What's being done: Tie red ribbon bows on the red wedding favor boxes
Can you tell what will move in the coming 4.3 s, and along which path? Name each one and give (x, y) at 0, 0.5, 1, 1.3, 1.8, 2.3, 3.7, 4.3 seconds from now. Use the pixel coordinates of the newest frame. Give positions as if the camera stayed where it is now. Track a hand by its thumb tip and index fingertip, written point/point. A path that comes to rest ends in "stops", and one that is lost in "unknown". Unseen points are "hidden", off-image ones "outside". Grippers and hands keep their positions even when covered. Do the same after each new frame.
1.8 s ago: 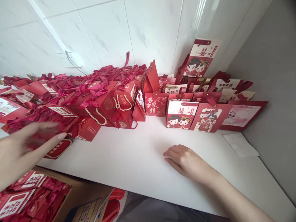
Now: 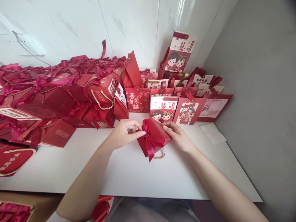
left hand: (145, 131)/(139, 135) (143, 127)/(133, 133) (143, 127)/(142, 125) (143, 128)/(138, 131) (148, 130)/(139, 136) (146, 125)/(140, 136) (149, 136)/(151, 137) (149, 135)/(150, 137)
right hand: (163, 125)/(161, 127) (164, 131)/(160, 126) (167, 127)/(164, 126) (164, 132)/(163, 127) (167, 131)/(163, 127) (157, 151)/(151, 149) (157, 146)/(151, 150) (158, 148)/(154, 157)

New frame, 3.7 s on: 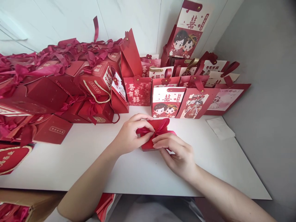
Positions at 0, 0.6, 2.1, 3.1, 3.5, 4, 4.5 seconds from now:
red hexagonal favor box with ribbon bow: (153, 133) (153, 134) (156, 137) (157, 141) stops
left hand: (151, 132)/(153, 134) (151, 132)/(152, 134) (155, 133)/(155, 133) (154, 138)/(155, 139) (152, 137)/(153, 136) (153, 138)/(153, 137) (142, 132)/(148, 130)
right hand: (160, 145)/(154, 150) (162, 147)/(158, 157) (168, 126)/(164, 133) (163, 135)/(166, 140) (169, 135)/(177, 148) (174, 152)/(186, 159) (174, 131)/(170, 126)

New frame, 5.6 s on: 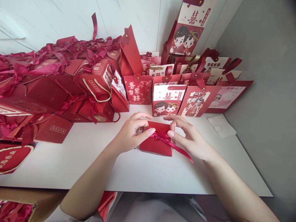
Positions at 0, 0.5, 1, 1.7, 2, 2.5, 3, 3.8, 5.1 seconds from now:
red hexagonal favor box with ribbon bow: (156, 139) (156, 139) (158, 140) (158, 136) (161, 133) (162, 134) (161, 135) (159, 138) (156, 138)
left hand: (153, 129)/(145, 136) (151, 128)/(146, 133) (151, 129)/(143, 135) (151, 124)/(146, 134) (149, 125)/(147, 135) (149, 126)/(145, 136) (150, 128)/(151, 129) (153, 126)/(146, 137) (157, 135)/(142, 136)
right hand: (167, 132)/(172, 136) (167, 133)/(171, 135) (167, 129)/(167, 134) (167, 127)/(171, 134) (169, 125)/(174, 133) (170, 124)/(175, 133) (176, 126)/(181, 142) (171, 135)/(179, 144) (164, 142)/(163, 141)

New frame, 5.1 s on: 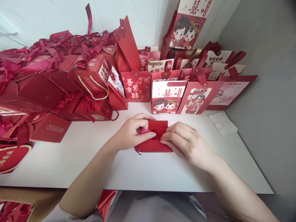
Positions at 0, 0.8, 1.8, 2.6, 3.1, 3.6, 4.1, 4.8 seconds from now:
red hexagonal favor box with ribbon bow: (155, 137) (155, 138) (154, 132) (154, 136) (158, 138) (157, 143) (157, 144) (156, 140)
left hand: (156, 133)/(140, 134) (151, 127)/(146, 136) (151, 123)/(146, 133) (158, 133)/(143, 133) (155, 129)/(150, 135) (157, 135)/(143, 143) (158, 135)/(144, 143) (154, 135)/(142, 141)
right hand: (164, 140)/(162, 140) (167, 152)/(173, 146) (155, 152)/(149, 144) (162, 153)/(156, 156) (181, 126)/(174, 123) (164, 139)/(169, 143) (165, 134)/(173, 144) (166, 134)/(171, 146)

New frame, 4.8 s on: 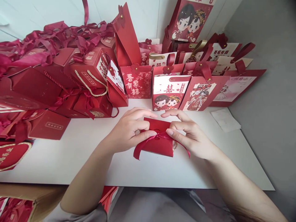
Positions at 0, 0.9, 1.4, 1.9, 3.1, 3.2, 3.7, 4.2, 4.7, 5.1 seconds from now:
red hexagonal favor box with ribbon bow: (157, 138) (157, 136) (157, 130) (156, 130) (156, 130) (156, 130) (156, 131) (148, 126) (148, 123) (144, 129)
left hand: (155, 132)/(143, 139) (153, 128)/(144, 135) (150, 123)/(152, 118) (152, 126)/(152, 126) (149, 124)/(145, 126) (148, 123)/(142, 128) (149, 116)/(147, 130) (140, 108)/(147, 109) (141, 108)/(145, 111) (135, 105)/(143, 109)
right hand: (167, 132)/(172, 143) (170, 129)/(174, 140) (174, 122)/(179, 132) (172, 135)/(172, 129) (170, 129)/(176, 137) (170, 128)/(176, 136) (176, 119)/(178, 123) (149, 163)/(145, 160) (138, 154)/(132, 146) (152, 163)/(139, 165)

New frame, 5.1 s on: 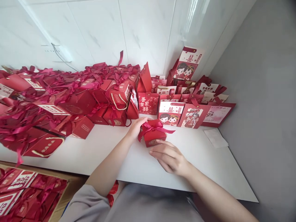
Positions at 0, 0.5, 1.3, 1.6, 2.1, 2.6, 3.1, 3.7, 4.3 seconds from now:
left hand: (148, 117)/(153, 121) (146, 118)/(146, 118) (155, 126)/(153, 126) (154, 129)/(153, 129) (154, 132)/(155, 132) (145, 118)/(145, 119) (152, 123)/(147, 129) (148, 122)/(145, 125) (142, 126)/(141, 125)
right hand: (158, 157)/(150, 155) (172, 137)/(166, 134) (164, 119)/(160, 118) (160, 125)/(163, 131) (157, 122)/(163, 129) (171, 117)/(168, 121) (164, 122)/(168, 129) (165, 127)/(161, 127) (156, 141)/(154, 124)

